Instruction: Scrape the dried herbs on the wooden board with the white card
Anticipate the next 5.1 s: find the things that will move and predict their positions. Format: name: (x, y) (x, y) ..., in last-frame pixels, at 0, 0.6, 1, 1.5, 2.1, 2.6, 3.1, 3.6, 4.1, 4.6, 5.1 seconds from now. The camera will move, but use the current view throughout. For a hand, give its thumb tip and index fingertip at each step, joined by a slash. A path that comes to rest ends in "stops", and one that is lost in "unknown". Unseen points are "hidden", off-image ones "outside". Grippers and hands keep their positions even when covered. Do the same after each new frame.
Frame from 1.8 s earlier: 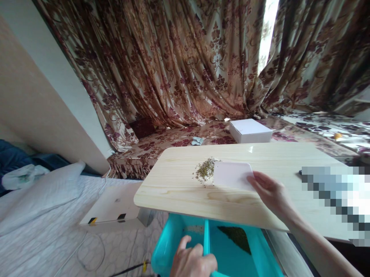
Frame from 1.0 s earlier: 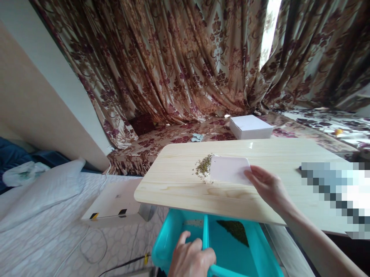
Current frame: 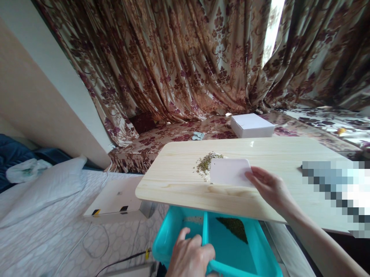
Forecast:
white plastic card: (231, 172) (231, 176) (227, 175) (227, 179) (216, 181) (229, 191) (258, 177) (235, 172) (223, 195) (232, 171) (225, 169)
turquoise two-compartment bin: (210, 244) (210, 245) (202, 243) (194, 242) (191, 243) (193, 243) (231, 251) (238, 248) (237, 246) (224, 245) (201, 243)
left hand: outside/(213, 264) outside/(211, 266) (206, 270)/(203, 262) (198, 260)/(196, 257) (194, 259)/(192, 256) (197, 260)/(194, 257) outside/(231, 269) outside/(240, 266) outside/(239, 266) (222, 268)/(221, 269) (205, 273)/(202, 263)
right hand: (244, 173)/(243, 173) (245, 175)/(243, 174) (239, 175)/(238, 176) (242, 180)/(241, 180) (229, 182)/(227, 182) (245, 194)/(241, 190) (277, 185)/(276, 181) (249, 177)/(252, 181) (239, 201)/(236, 198) (245, 176)/(244, 175) (237, 174)/(236, 175)

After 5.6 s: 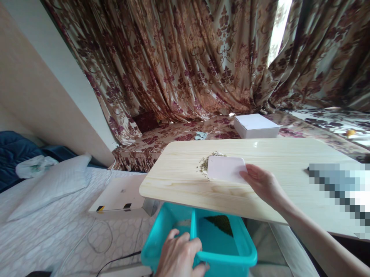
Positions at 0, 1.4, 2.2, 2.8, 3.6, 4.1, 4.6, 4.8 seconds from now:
white plastic card: (227, 169) (227, 172) (228, 174) (223, 176) (216, 188) (218, 197) (240, 168) (239, 167)
turquoise two-compartment bin: (198, 240) (198, 241) (198, 241) (194, 239) (185, 239) (186, 241) (234, 250) (229, 250)
left hand: (201, 265)/(200, 256) (202, 263)/(200, 255) (201, 261)/(198, 257) (198, 259)/(196, 254) (189, 254)/(187, 251) (191, 256)/(189, 254) outside/(232, 276) outside/(224, 270)
right hand: (241, 173)/(240, 175) (240, 174)/(240, 175) (240, 178)/(240, 177) (235, 179)/(234, 179) (229, 190)/(227, 189) (234, 196)/(231, 194) (252, 171)/(252, 169) (251, 170)/(250, 169)

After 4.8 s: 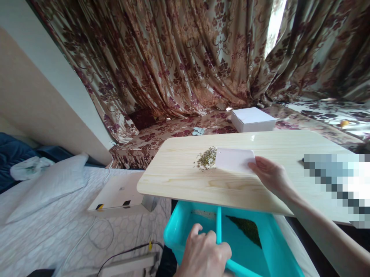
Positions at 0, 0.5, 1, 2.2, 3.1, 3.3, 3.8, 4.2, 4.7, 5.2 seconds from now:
white plastic card: (235, 161) (235, 159) (237, 162) (235, 167) (228, 171) (227, 170) (225, 177) (230, 177) (234, 164) (225, 167)
turquoise two-compartment bin: (225, 241) (225, 241) (226, 242) (226, 241) (205, 240) (194, 239) (191, 237) (195, 238) (229, 237) (228, 233)
left hand: outside/(221, 260) outside/(222, 261) outside/(222, 261) (232, 276)/(222, 262) (207, 267)/(202, 260) (196, 257)/(194, 254) (194, 252)/(192, 252) (199, 256)/(196, 254) (236, 271)/(227, 255) (237, 269)/(228, 252)
right hand: (247, 163)/(246, 162) (246, 162)/(246, 160) (250, 166)/(249, 163) (248, 170)/(248, 169) (241, 173)/(241, 172) (240, 172)/(241, 172) (240, 180)/(238, 179) (247, 178)/(245, 176) (246, 169)/(246, 166) (237, 171)/(237, 170)

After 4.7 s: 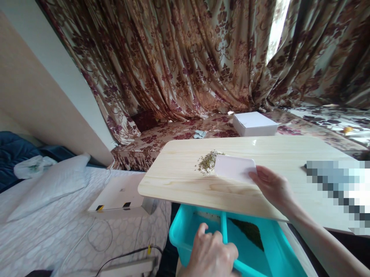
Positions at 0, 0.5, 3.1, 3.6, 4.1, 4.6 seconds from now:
white plastic card: (235, 168) (226, 171) (252, 162) (249, 166) (249, 169) (240, 168)
turquoise two-compartment bin: (230, 243) (229, 239) hidden (219, 243) (215, 238) (209, 237)
right hand: (247, 173)/(247, 171) (238, 175)/(238, 175) (265, 170)/(265, 169) (266, 172)/(264, 172) (264, 173)/(262, 172) (254, 171)/(252, 171)

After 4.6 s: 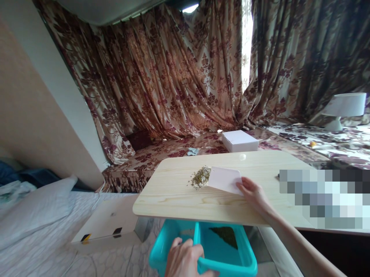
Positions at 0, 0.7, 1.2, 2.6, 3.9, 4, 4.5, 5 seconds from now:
white plastic card: (225, 180) (223, 180) (215, 182) (205, 188) (215, 186) (222, 181) (230, 176) (229, 178)
turquoise two-compartment bin: (202, 249) (214, 252) (216, 252) (217, 255) (207, 242) (204, 245) (209, 252) (209, 261)
left hand: (210, 272)/(203, 266) (228, 274)/(218, 262) outside/(221, 264) (227, 274)/(221, 267) (206, 264)/(208, 264) (208, 271)/(206, 266) outside/(214, 274) (225, 275)/(212, 267)
right hand: (235, 181)/(235, 181) (233, 182)/(233, 181) (225, 183)/(225, 182) (214, 190)/(215, 190) (224, 191)/(225, 188) (232, 186)/(233, 183) (240, 181)/(240, 179) (240, 181)/(239, 180)

